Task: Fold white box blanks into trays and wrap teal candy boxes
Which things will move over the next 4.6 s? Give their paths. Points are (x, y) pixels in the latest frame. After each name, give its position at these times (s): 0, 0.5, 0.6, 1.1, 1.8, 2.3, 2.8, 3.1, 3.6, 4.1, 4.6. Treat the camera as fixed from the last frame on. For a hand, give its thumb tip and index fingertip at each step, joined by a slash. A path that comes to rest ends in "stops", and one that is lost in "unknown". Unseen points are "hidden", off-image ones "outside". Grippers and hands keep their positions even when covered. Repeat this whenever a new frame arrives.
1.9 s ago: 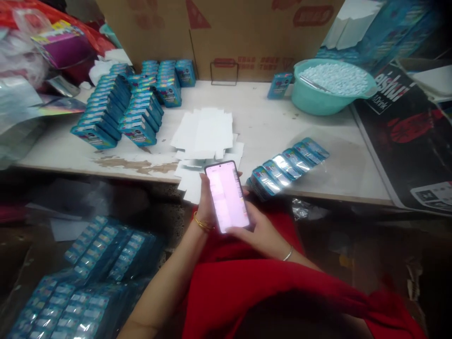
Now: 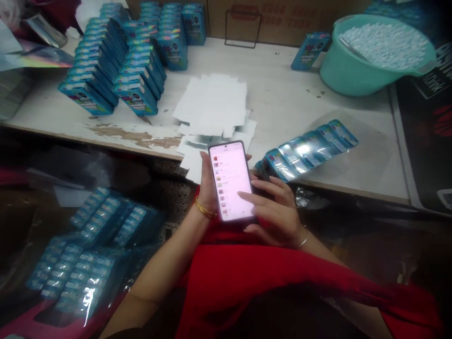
right hand: (243, 231)/(251, 221) (244, 221)/(253, 211) (243, 227)/(254, 216) (241, 229)/(251, 216) (242, 239)/(251, 219) (242, 232)/(252, 216) (242, 237)/(252, 218) (240, 233)/(250, 218) (253, 225)/(262, 209) (249, 230)/(259, 215) (245, 223)/(256, 210)

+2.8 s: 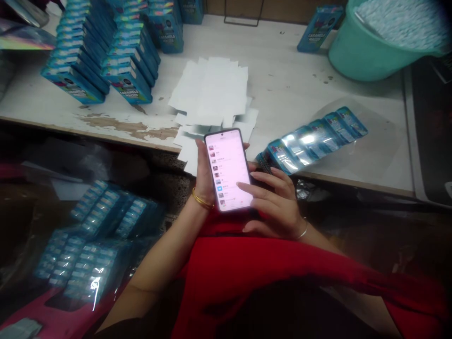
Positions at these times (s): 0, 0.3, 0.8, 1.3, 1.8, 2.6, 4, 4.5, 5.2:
right hand: (242, 232)/(252, 213) (240, 229)/(250, 212) (254, 220)/(263, 204) (249, 225)/(260, 209) (245, 218)/(257, 204) (234, 210)/(245, 198) (250, 177)/(256, 160) (248, 209)/(256, 195) (243, 209)/(252, 200)

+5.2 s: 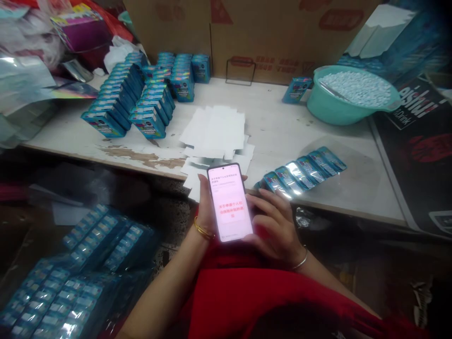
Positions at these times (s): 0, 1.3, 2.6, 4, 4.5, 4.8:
right hand: (245, 236)/(253, 227) (242, 240)/(250, 224) (243, 252)/(252, 233) outside/(246, 336) unknown

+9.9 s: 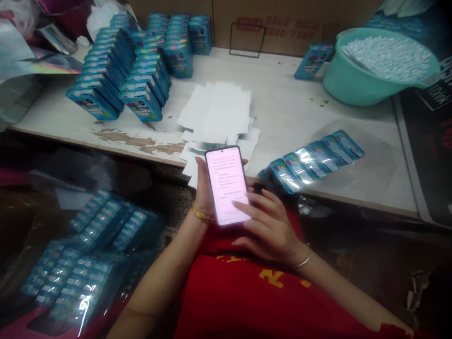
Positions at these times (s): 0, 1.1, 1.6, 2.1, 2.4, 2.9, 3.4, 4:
right hand: (234, 241)/(246, 232) (235, 240)/(244, 231) (234, 237)/(243, 231) (234, 238)/(243, 230) (233, 237)/(242, 231) (234, 237)/(243, 232) (234, 236)/(244, 231) (238, 228)/(246, 225)

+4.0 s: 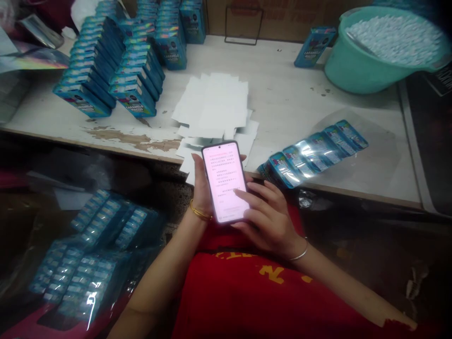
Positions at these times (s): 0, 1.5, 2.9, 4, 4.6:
right hand: (236, 225)/(245, 222) (233, 232)/(245, 221) (228, 219)/(239, 205) (230, 233)/(228, 198) (240, 234)/(249, 220)

